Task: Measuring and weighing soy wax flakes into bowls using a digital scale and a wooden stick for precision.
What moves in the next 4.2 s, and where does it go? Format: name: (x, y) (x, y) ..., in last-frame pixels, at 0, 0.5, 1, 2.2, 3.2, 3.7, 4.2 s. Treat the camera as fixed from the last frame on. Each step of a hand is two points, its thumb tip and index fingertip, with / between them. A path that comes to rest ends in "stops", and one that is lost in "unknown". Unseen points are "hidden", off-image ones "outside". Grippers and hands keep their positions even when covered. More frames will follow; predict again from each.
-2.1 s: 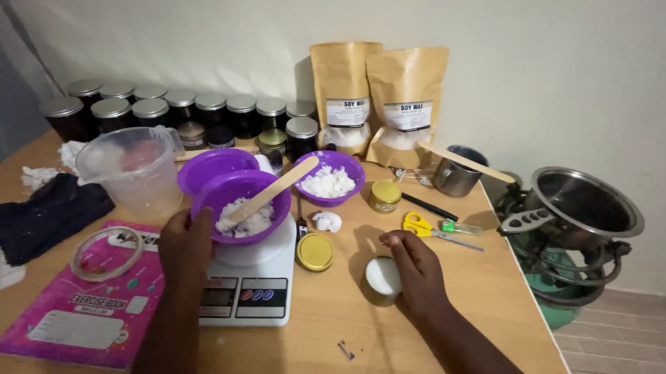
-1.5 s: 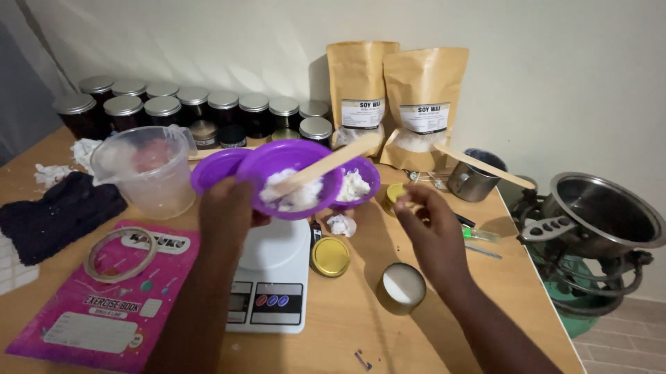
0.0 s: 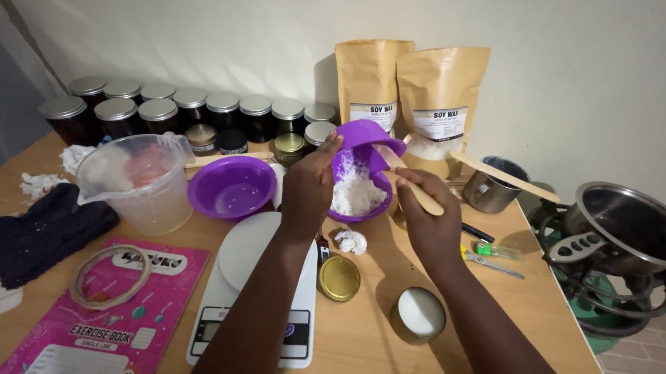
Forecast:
purple plastic bowl: (364, 148) (371, 153) (363, 137) (413, 247) (409, 247) (394, 240) (393, 239)
purple plastic bowl with wax flakes: (359, 197) (359, 197) (359, 197) (359, 197) (350, 185) (266, 171) (230, 182)
flat wooden stick: (408, 181) (397, 190) (426, 170) (421, 241) stops
left hand: (327, 160)/(344, 134) (341, 170)/(359, 147) (330, 162)/(324, 131) (367, 262)/(356, 264) (333, 201)/(326, 198) (251, 191)/(239, 196) (224, 191)/(207, 204)
right hand: (401, 179)/(396, 172) (384, 195)/(378, 186) (425, 180)/(431, 159) (457, 268)/(473, 250) (448, 261)/(438, 277) (438, 263)/(426, 255) (427, 273)/(418, 255)

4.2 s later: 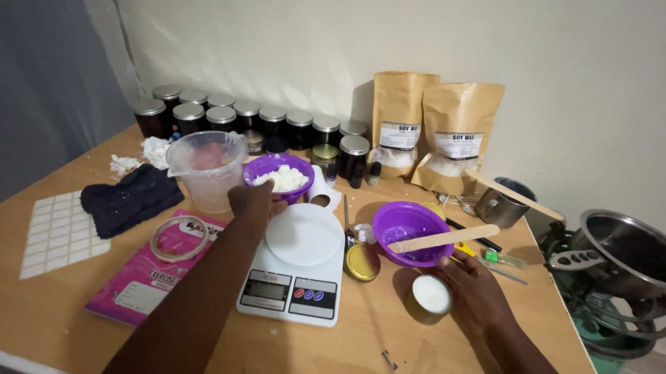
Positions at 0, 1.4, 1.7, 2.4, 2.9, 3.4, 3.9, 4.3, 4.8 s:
gold metal lid: (362, 261) (362, 261) (362, 261) (374, 269) (358, 234) (363, 215) (368, 199) stops
left hand: (274, 183)/(256, 194) (222, 195)/(194, 189) (205, 210)/(213, 194) (381, 289)/(368, 218) (375, 236)/(321, 192) (371, 191)/(353, 162) (360, 254)/(354, 222) (371, 232)/(369, 218) (358, 228)/(352, 197)
right hand: (440, 261)/(433, 249) (434, 265)/(436, 258) (432, 262)/(431, 262) (455, 257)/(441, 253) (458, 254)/(445, 254) (462, 255)/(446, 258) (459, 255)/(444, 259) (454, 258)/(452, 259) (462, 256)/(458, 257)

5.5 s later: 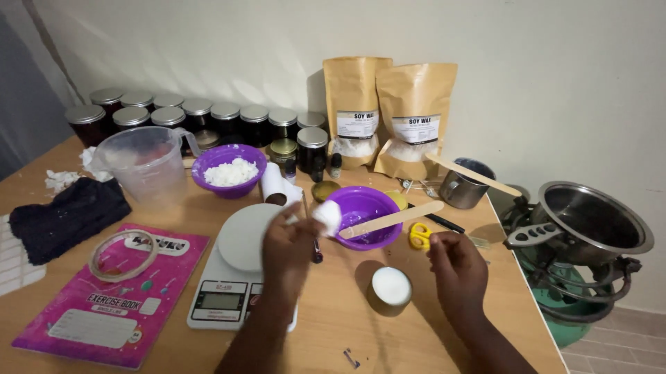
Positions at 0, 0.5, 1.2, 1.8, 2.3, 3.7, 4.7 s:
flat wooden stick: (473, 175) (473, 175) (473, 175) (473, 175) (462, 172) (453, 260) (488, 259)
crumpled white tissue: (326, 217) (387, 250) (383, 272) (293, 198) (297, 202) stops
left hand: (322, 226)/(304, 210) (377, 277)/(359, 219) (397, 291)/(393, 251) (306, 220)/(302, 197) (319, 224)/(323, 210) (405, 319)/(393, 276) (404, 324)/(398, 282)
right hand: (431, 242)/(427, 244) (392, 267)/(390, 253) (388, 268)/(401, 274) (477, 204)/(479, 207) (494, 200)/(490, 176) (482, 234)/(480, 228) (523, 238)/(532, 225)

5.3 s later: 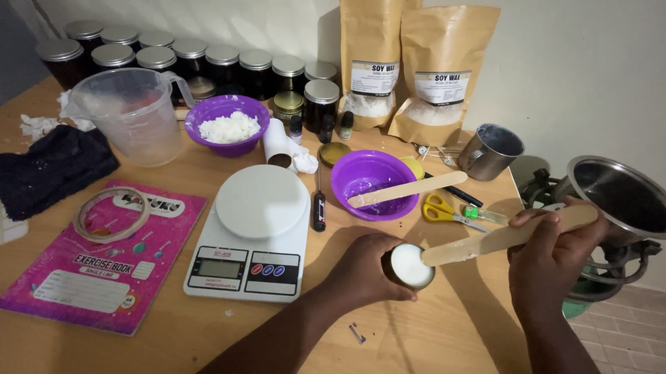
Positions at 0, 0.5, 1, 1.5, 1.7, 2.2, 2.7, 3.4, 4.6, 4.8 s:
flat wooden stick: (510, 236) (498, 237) (485, 238) (468, 242) (485, 238) (519, 238) (502, 237) (477, 241) (521, 242) (513, 242)
right hand: (556, 215)/(567, 203) (543, 214)/(550, 204) (528, 217)/(531, 213) (510, 224)/(512, 215) (528, 217)/(531, 209) (565, 217)/(576, 204) (543, 216)/(549, 202) (516, 220)/(518, 212) (563, 227)/(582, 210) (559, 226)/(574, 214)

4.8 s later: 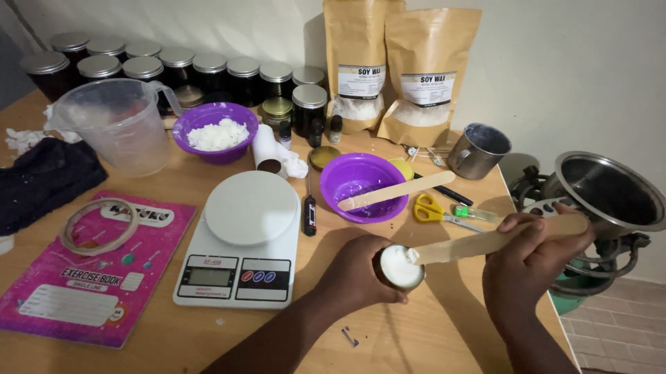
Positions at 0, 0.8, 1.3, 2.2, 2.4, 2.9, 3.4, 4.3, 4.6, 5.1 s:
flat wooden stick: (499, 240) (468, 235) (500, 242) (493, 238) (497, 239) (464, 233) (501, 244) (491, 242) (495, 242) (481, 238)
left hand: (407, 304)/(400, 257) (401, 302)/(400, 241) (405, 305)/(399, 249) (402, 301)/(390, 233) (406, 308)/(391, 233) (400, 306)/(399, 245) (405, 308)/(394, 242) (405, 310)/(386, 227) (406, 305)/(398, 256) (402, 300)/(388, 239)
right hand: (544, 223)/(558, 210) (507, 212)/(509, 202) (546, 225)/(560, 214) (537, 219)/(549, 206) (540, 225)/(555, 212) (502, 213)/(506, 205) (544, 226)/(561, 213) (528, 223)/(543, 213) (534, 227)/(550, 217) (522, 221)/(533, 209)

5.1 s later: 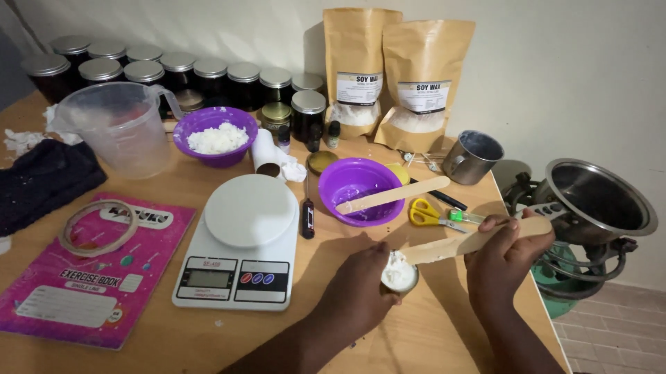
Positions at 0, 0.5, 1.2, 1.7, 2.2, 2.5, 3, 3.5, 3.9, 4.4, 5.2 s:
flat wooden stick: (476, 241) (490, 243) (473, 236) (488, 242) (497, 248) (494, 248) (482, 245) (461, 236) (487, 245) (479, 246) (473, 246)
left hand: (399, 303)/(385, 243) (405, 300)/(390, 255) (402, 297)/(390, 242) (422, 323)/(409, 240) (408, 308)/(396, 242) (414, 302)/(391, 266) (413, 300)/(400, 265) (405, 303)/(403, 248) (406, 310)/(389, 252) (399, 308)/(400, 263) (408, 315)/(397, 244)
right hand: (515, 225)/(526, 214) (530, 228)/(543, 218) (513, 218)/(517, 208) (527, 230)/(534, 218) (533, 229)/(556, 217) (529, 230)/(559, 215) (522, 229)/(541, 215) (494, 211)/(505, 202) (518, 222)/(543, 213) (512, 225)/(534, 215) (507, 223)/(527, 214)

